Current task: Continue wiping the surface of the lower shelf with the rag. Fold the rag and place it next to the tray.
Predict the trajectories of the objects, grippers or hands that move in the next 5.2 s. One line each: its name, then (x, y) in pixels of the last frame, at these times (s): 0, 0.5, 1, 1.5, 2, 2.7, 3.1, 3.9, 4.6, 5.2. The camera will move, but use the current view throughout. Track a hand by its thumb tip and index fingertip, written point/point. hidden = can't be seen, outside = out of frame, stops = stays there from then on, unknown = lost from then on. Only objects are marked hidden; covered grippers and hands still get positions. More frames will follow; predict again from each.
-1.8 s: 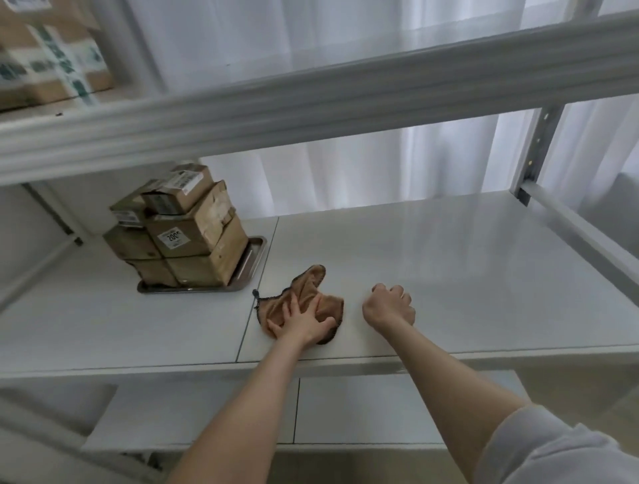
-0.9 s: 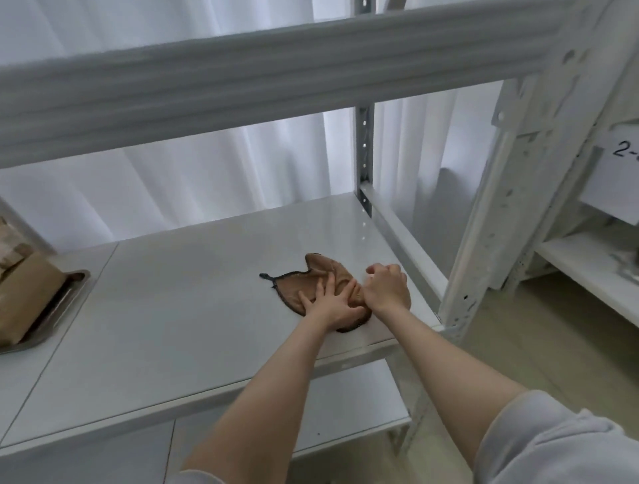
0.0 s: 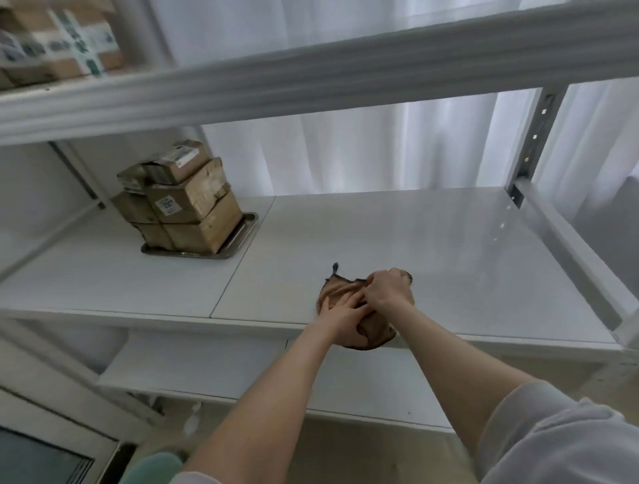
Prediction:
brown rag: (359, 310) (233, 296) (308, 260) (316, 233) (323, 248) (297, 274) (284, 300) (281, 237) (286, 237) (283, 227)
left hand: (365, 336)/(379, 300) (245, 316)/(253, 284) (319, 273)/(333, 257) (320, 243)/(339, 236) (320, 264)/(337, 266) (287, 269)/(298, 256) (272, 288)/(284, 290) (268, 209)/(276, 208) (261, 210)/(260, 196) (243, 201)/(258, 194)
right hand: (375, 284)/(372, 282) (283, 287)/(280, 279) (334, 259)/(345, 255) (350, 237)/(350, 240) (343, 245)/(347, 249) (307, 263)/(313, 258) (303, 296)/(300, 291) (286, 216)/(290, 228) (305, 221)/(319, 222) (317, 220)/(321, 211)

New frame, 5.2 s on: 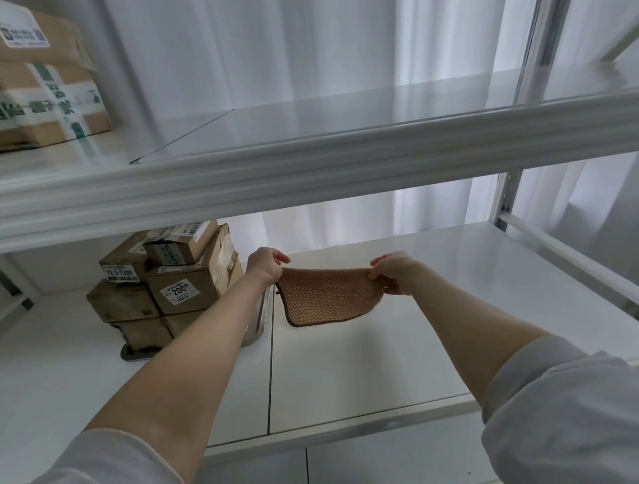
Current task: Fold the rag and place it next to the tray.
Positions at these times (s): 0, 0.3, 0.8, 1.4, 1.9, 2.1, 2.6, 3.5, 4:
brown rag: (327, 294) (330, 292) (341, 294) (342, 282) (337, 322) (343, 328) (361, 324) (346, 323) (347, 320)
left hand: (272, 271)/(285, 261) (269, 266)/(285, 258) (283, 263)/(296, 259) (282, 259)/(294, 259) (299, 323)/(300, 328) (296, 328)/(288, 331) (338, 310)/(331, 303) (333, 312)/(323, 318) (343, 316)/(341, 304)
right hand: (371, 280)/(367, 269) (372, 277)/(363, 266) (383, 268)/(379, 267) (378, 262)/(387, 266) (382, 314)/(382, 318) (392, 311)/(390, 314) (398, 322)/(396, 322) (359, 318)/(367, 319) (339, 300)/(347, 320)

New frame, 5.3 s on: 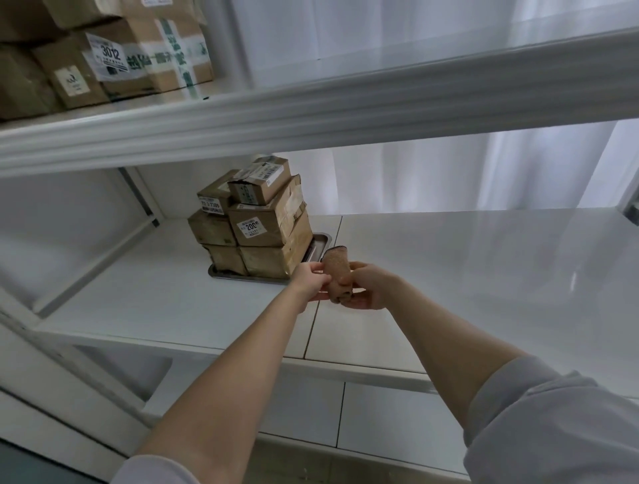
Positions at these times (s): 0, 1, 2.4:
brown rag: (337, 274) (309, 256) (317, 252)
left hand: (330, 279)/(327, 268) (215, 266)/(218, 270) (222, 267)/(226, 271)
right hand: (340, 285)/(334, 272) (312, 258)/(318, 244) (320, 263)/(325, 264)

